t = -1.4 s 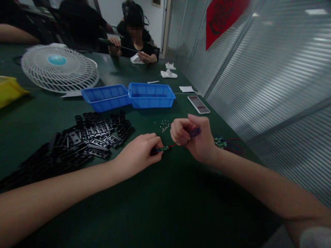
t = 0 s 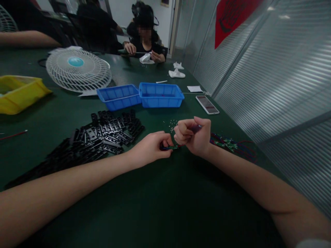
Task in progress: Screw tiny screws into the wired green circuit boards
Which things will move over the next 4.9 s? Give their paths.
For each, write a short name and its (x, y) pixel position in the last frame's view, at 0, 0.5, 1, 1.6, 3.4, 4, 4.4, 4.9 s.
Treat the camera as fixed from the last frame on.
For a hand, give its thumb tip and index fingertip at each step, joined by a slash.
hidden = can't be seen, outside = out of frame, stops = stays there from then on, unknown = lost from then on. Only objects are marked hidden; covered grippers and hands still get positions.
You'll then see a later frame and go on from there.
small purple-handled screwdriver: (192, 130) (188, 130) (185, 133) (184, 131) (184, 129) (187, 131) (189, 127) (187, 127)
right hand: (199, 109)/(193, 134) (185, 116)/(182, 123) (185, 128)/(178, 131) (185, 121)/(188, 128) (194, 125)/(191, 124) (186, 121)/(193, 129) (193, 121)/(179, 118) (199, 120)/(191, 120)

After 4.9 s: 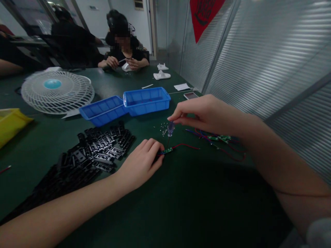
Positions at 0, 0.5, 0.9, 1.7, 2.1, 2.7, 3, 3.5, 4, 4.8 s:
small purple-handled screwdriver: (170, 131) (176, 133) (174, 129) (174, 129) (177, 127) (176, 131) (172, 132) (174, 131) (180, 125) (183, 130)
left hand: (163, 157)/(163, 153) (163, 156)/(163, 153) (164, 158)/(163, 152) (162, 168)/(169, 153) (160, 170)/(171, 157) stops
right hand: (181, 122)/(173, 123) (176, 123)/(182, 124) (174, 118)/(169, 121) (181, 120)/(172, 121) (183, 116)/(179, 118) (170, 115)/(183, 126) (173, 118)/(157, 127) (173, 118)/(167, 121) (180, 113)/(181, 126) (179, 117)/(185, 124)

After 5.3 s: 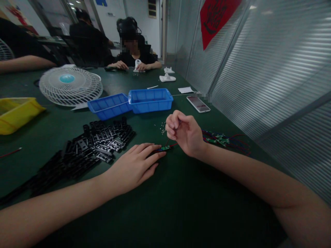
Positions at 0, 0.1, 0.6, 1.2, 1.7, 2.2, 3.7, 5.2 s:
small purple-handled screwdriver: (176, 128) (177, 128) (180, 123) (177, 123) (172, 129) (166, 132) (175, 136) (174, 135)
left hand: (156, 165)/(166, 155) (156, 165)/(166, 155) (156, 165)/(167, 155) (156, 165)/(166, 155) (157, 164)/(165, 155) (156, 163)/(164, 154) (154, 156)/(157, 151) (154, 153)/(153, 153)
right hand: (178, 116)/(179, 126) (178, 115)/(177, 125) (186, 106)/(183, 126) (178, 112)/(176, 124) (172, 117)/(176, 120) (174, 131)/(158, 118) (177, 129)/(173, 131) (178, 127)/(168, 131)

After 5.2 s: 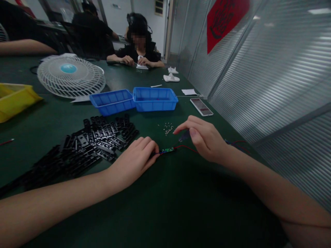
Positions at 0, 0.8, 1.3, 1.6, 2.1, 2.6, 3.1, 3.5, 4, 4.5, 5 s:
small purple-handled screwdriver: (183, 138) (178, 133) (183, 136) (182, 134) (178, 135) (183, 133) (185, 133) (183, 135) (186, 138) (181, 133) (177, 128)
left hand: (159, 155)/(157, 154) (158, 156)/(162, 154) (157, 157)/(162, 156) (158, 158)/(161, 155) (159, 157)/(160, 151) (153, 160)/(162, 153) (161, 157)/(163, 151) stops
right hand: (189, 130)/(177, 133) (188, 128)/(184, 124) (185, 129)/(190, 132) (189, 127)/(175, 121) (190, 132)/(179, 125) (187, 128)/(188, 126) (191, 126)/(180, 122) (190, 131)/(186, 129) (187, 125)/(194, 136) (188, 129)/(183, 122) (189, 127)/(179, 119)

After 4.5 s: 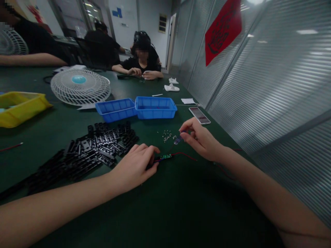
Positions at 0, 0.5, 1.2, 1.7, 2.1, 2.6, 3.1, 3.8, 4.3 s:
right hand: (184, 137)/(180, 130) (185, 135)/(176, 127) (183, 134)/(189, 140) (183, 134)/(181, 130) (184, 133)/(187, 132) (185, 136)/(176, 130) (187, 132)/(177, 129) (185, 136)/(178, 138) (181, 139)/(178, 137)

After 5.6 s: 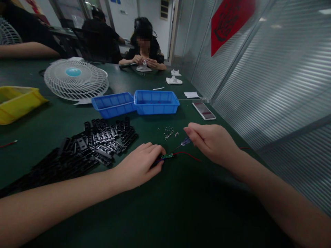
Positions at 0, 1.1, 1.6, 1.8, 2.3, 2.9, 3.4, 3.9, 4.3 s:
small purple-handled screwdriver: (185, 143) (186, 145) (182, 141) (179, 139) (182, 137) (185, 142) (179, 137) (183, 141) (183, 141)
right hand: (186, 131)/(193, 140) (186, 134)/(193, 140) (186, 136)/(185, 129) (189, 136)/(181, 129) (189, 129)/(189, 131) (189, 135)/(179, 132) (190, 132)/(181, 127) (187, 131)/(191, 132) (188, 133)/(180, 133)

